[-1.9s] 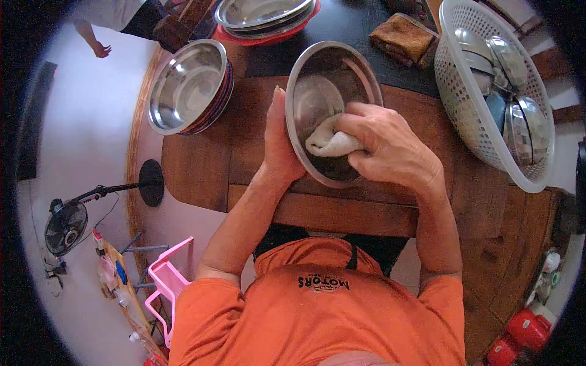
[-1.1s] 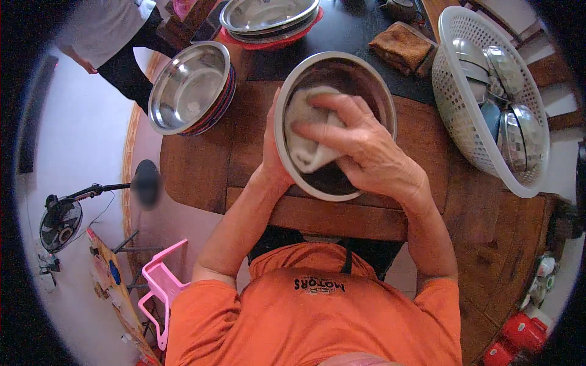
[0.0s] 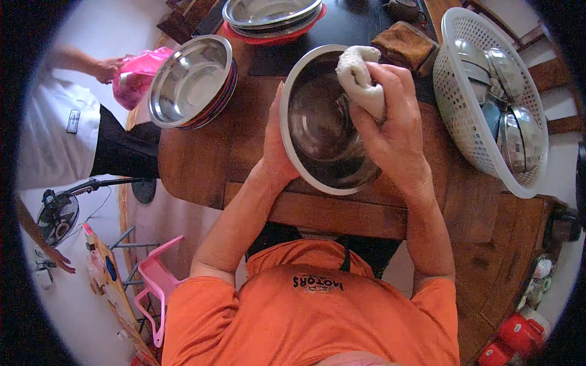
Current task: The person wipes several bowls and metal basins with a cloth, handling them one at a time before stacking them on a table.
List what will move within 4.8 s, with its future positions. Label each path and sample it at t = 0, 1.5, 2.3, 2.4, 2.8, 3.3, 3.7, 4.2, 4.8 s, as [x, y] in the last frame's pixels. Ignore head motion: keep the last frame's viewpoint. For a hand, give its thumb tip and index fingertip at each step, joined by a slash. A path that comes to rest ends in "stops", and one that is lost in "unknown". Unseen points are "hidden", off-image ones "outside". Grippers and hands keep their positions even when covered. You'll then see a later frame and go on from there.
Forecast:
white cloth with pink edge: [360, 81] [324, 107] [343, 120] [360, 93] [304, 125] [335, 169] [335, 97] [325, 155] [400, 65]
stainless steel basin: [333, 120] [326, 116] [325, 114] [318, 115] [332, 124] [335, 122] [326, 118] [321, 110] [309, 103]
left hand: [277, 87]/[325, 76] [258, 88]/[310, 75] [246, 92]/[300, 83] [252, 89]/[305, 81] [264, 91]/[317, 89] [265, 88]/[314, 86] [253, 88]/[315, 77] [269, 101]/[307, 88] [239, 91]/[290, 70]
right hand: [359, 105]/[368, 65] [351, 113]/[335, 97] [356, 144]/[345, 112] [362, 122]/[360, 88] [339, 134]/[311, 92] [356, 167]/[331, 164] [361, 113]/[343, 95] [347, 153]/[329, 138] [399, 81]/[403, 60]

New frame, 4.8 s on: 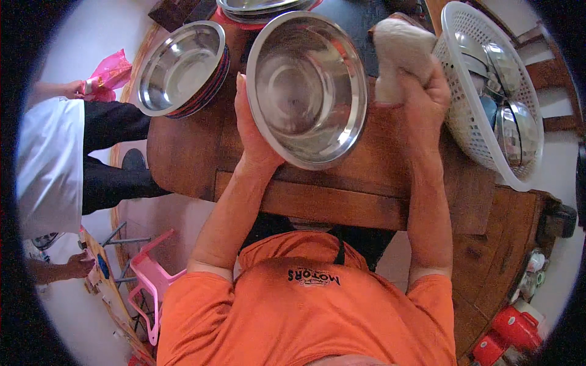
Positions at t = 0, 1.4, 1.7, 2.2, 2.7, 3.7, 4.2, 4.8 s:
white cloth with pink edge: [401, 55] [398, 54] [400, 48] [411, 42] [379, 67] stops
stainless steel basin: [307, 91] [331, 97] [340, 106] [333, 105] [163, 53] [184, 66] stops
stainless steel basin: [261, 5] [261, 5] [261, 5] [261, 5] [261, 5] [261, 5] [261, 5] outside
left hand: [234, 77]/[287, 57] [253, 70]/[298, 59] [291, 89]/[301, 68] [258, 91]/[263, 59] [124, 65]/[129, 53] [146, 72]/[146, 58] [130, 58]/[126, 46] [277, 10]/[269, 4]
right hand: [400, 71]/[405, 50] [398, 71]/[388, 57] [405, 71]/[390, 65] [410, 76]/[392, 61] [394, 66]/[382, 56] [394, 69]/[383, 58] [394, 68]/[381, 58] [388, 70]/[378, 59]

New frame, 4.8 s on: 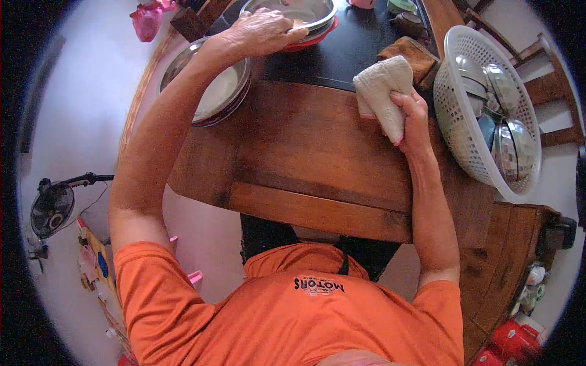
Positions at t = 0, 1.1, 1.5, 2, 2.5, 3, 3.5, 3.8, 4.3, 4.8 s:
white cloth with pink edge: [383, 91] [424, 74] [421, 76] [405, 70] [425, 89] [466, 107] [328, 163] [422, 94] [355, 101] [344, 146]
stainless steel basin: [298, 12] [376, 78] [391, 72] [348, 57] [350, 85] [383, 70] [350, 89] [344, 107] [370, 122] [352, 114]
left hand: [295, 32]/[287, 25] [394, 119]/[372, 116] [382, 76]/[374, 103] [268, 25]/[320, 22] [277, 52]/[320, 54] [305, 63]/[335, 68] [288, 61]/[345, 68] [296, 84]/[327, 76] [321, 80]/[366, 86] [301, 69]/[346, 75]
right hand: [394, 93]/[386, 82] [415, 89]/[401, 75] [413, 103]/[423, 73] [393, 97]/[404, 72] [420, 88]/[407, 78] [424, 110]/[452, 94] [331, 166]/[335, 127] [386, 120]/[415, 86] [368, 125]/[357, 90] [372, 154]/[355, 151]

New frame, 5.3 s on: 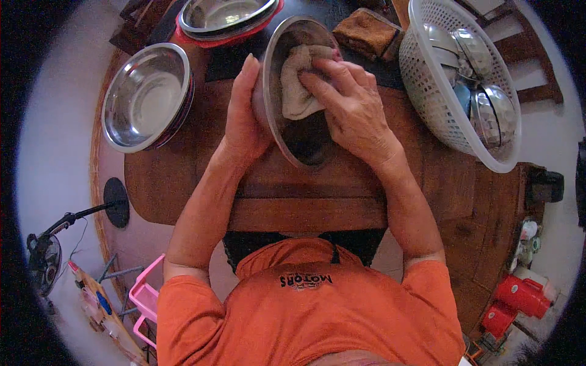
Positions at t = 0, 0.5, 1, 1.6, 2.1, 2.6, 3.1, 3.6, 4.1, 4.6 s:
white cloth with pink edge: [299, 82] [316, 131] [362, 50] [257, 133] [349, 34] [315, 98] [341, 80] [331, 83] stops
stainless steel basin: [299, 92] [285, 83] [316, 114] [280, 73] [303, 95] [243, 65] [240, 65] [259, 71] [274, 74] [275, 75]
left hand: [229, 58]/[296, 50] [228, 67]/[262, 50] [264, 79]/[316, 79] [250, 101]/[268, 83] [241, 66]/[271, 50] [171, 84]/[222, 43] [164, 83]/[208, 48] [188, 80]/[232, 47] [282, 99]/[239, 31] [275, 97]/[245, 31]
right hand: [328, 100]/[306, 78] [330, 144]/[307, 123] [363, 66]/[370, 37] [301, 168]/[288, 165] [360, 66]/[356, 36] [319, 111]/[312, 77] [352, 87]/[345, 66] [344, 91]/[337, 67] [344, 87]/[341, 62] [348, 86]/[340, 63]

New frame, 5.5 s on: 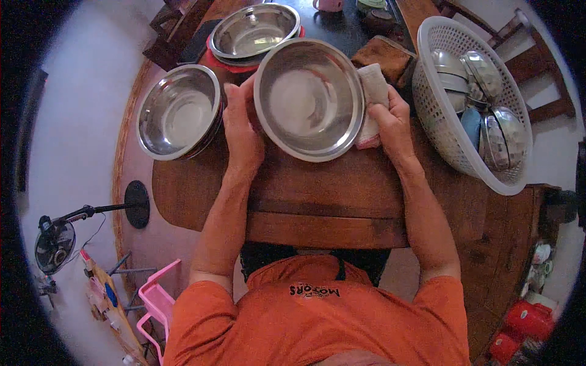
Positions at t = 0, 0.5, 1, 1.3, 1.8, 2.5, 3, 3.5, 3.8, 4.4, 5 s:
white cloth with pink edge: [372, 99] [363, 102] [356, 103] [355, 104] [358, 105] [349, 102] [368, 100] [371, 97] [378, 80] [359, 91] [362, 102]
stainless steel basin: [309, 100] [264, 78] [170, 101] [179, 106] stops
stainless steel basin: [255, 30] [255, 30] [255, 30] [255, 30] [255, 30] [266, 27] [354, 85] [328, 90] [331, 97] [310, 88] [322, 97]
left hand: [231, 84]/[263, 69] [210, 114]/[196, 81] [134, 121]/[137, 113] [140, 122]/[138, 113] [229, 80]/[216, 36] [253, 44]/[243, 43] [338, 101]/[326, 109] [340, 135]/[332, 134] [356, 158]/[340, 147] [339, 142]/[325, 135] [335, 158]/[331, 149]
right hand: [371, 105]/[366, 85] [370, 106]/[365, 86] [368, 106]/[361, 87] [367, 107]/[362, 88] [369, 108]/[364, 87] [361, 106]/[355, 88] [371, 98]/[366, 80] [369, 100]/[365, 82] [371, 97]/[369, 81] [360, 125]/[358, 99] [353, 132]/[363, 99]

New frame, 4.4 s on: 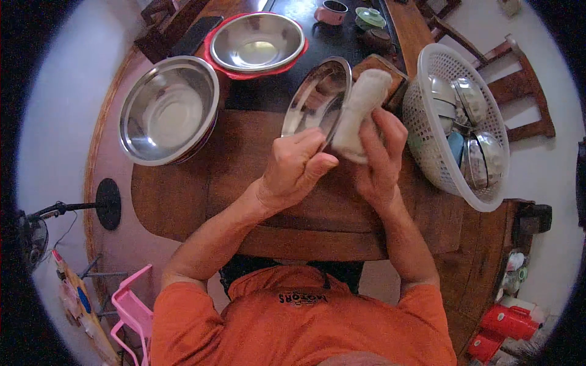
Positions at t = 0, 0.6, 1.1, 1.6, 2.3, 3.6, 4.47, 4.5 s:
white cloth with pink edge: [361, 112] [367, 125] [305, 119] [322, 107] [346, 91] [379, 95] [306, 139] [301, 140]
stainless steel basin: [317, 105] [331, 117] [363, 157] [340, 121] [363, 154] [363, 130] [326, 93] [325, 90]
left hand: [341, 162]/[323, 152] [340, 179]/[330, 167] [348, 218]/[348, 214] [338, 183]/[345, 171] [347, 215]/[346, 203] [332, 182]/[339, 165] [257, 113]/[310, 115] [250, 105]/[314, 111]
right hand: [357, 144]/[359, 120] [354, 152]/[369, 122] [377, 136]/[356, 132] [351, 139]/[328, 137] [400, 113]/[361, 110] [397, 115]/[363, 104] [318, 176]/[314, 160] [316, 176]/[309, 164]

